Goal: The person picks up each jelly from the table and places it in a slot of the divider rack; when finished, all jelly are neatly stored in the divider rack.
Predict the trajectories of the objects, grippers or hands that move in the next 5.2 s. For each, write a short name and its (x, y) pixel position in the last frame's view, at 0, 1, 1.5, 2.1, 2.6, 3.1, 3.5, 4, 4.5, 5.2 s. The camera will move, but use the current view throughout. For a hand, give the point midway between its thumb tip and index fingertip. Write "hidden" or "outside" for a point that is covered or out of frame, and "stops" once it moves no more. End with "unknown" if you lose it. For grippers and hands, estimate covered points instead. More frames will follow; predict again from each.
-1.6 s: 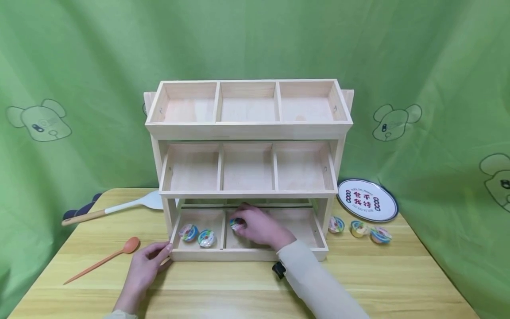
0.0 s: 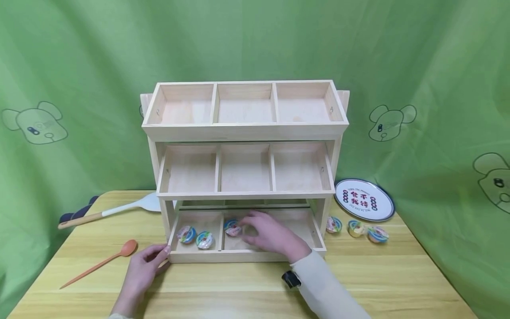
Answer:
right hand: (254, 231) (274, 237) (284, 237) (305, 240) (327, 242) (350, 238) (374, 235) (379, 231) stops

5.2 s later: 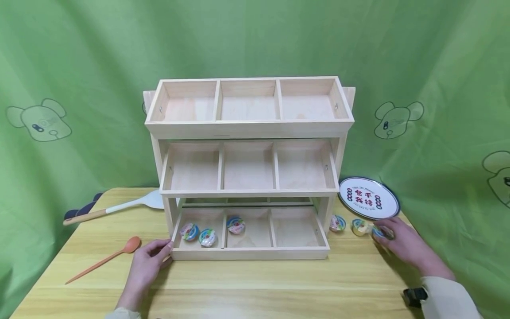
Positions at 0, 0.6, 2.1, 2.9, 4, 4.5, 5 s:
pink jelly cup with colorful lid: (382, 234) (388, 236) (361, 247) (344, 245) (306, 240) (291, 236) (274, 235)
right hand: (384, 229) (390, 232) (361, 241) (345, 241) (309, 238) (295, 235) (280, 235)

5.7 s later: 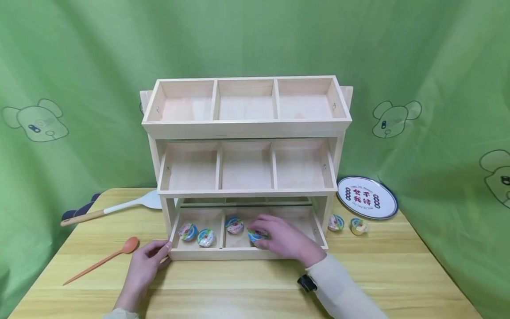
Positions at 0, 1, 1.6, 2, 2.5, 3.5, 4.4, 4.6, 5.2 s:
right hand: (263, 235) (258, 237) (268, 230) (279, 233) (295, 235) (337, 233) (362, 226) (362, 222) (361, 221)

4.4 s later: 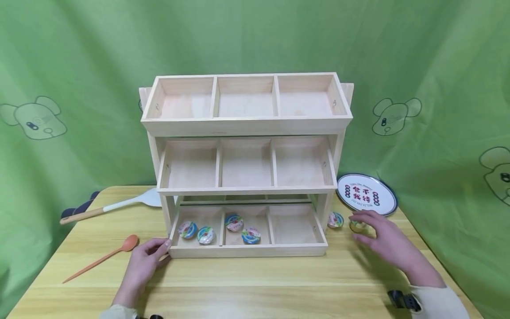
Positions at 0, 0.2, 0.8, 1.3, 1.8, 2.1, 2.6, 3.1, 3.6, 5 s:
yellow jelly cup with colorful lid: (359, 224) (359, 224) (359, 222) (358, 224) (363, 229) (364, 234) (361, 236) (352, 237) (340, 233) (299, 229)
right hand: (362, 224) (362, 219) (361, 219) (362, 222) (366, 227) (365, 231) (361, 234) (353, 236) (344, 234) (302, 228)

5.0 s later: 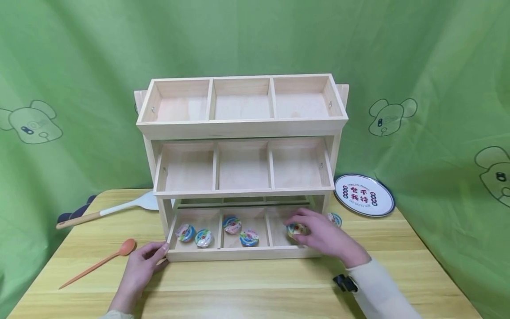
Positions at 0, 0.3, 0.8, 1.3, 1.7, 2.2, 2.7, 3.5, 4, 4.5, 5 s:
yellow jelly cup with colorful lid: (296, 230) (291, 230) (285, 224) (280, 221) stops
right hand: (300, 229) (297, 229) (289, 223) (285, 222) (285, 223) (287, 222) (298, 226) (319, 235) (332, 236) (342, 236) (347, 226)

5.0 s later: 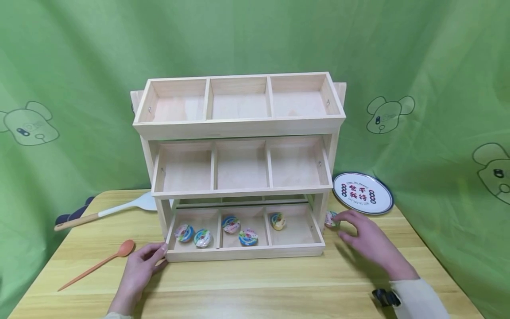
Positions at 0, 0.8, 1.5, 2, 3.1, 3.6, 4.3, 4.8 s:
pink jelly cup with colorful lid: (331, 220) (333, 219) (336, 220) (340, 224) (345, 234) (333, 235) (310, 233) (303, 231)
right hand: (346, 224) (339, 217) (339, 218) (343, 223) (347, 232) (334, 233) (313, 230) (307, 229)

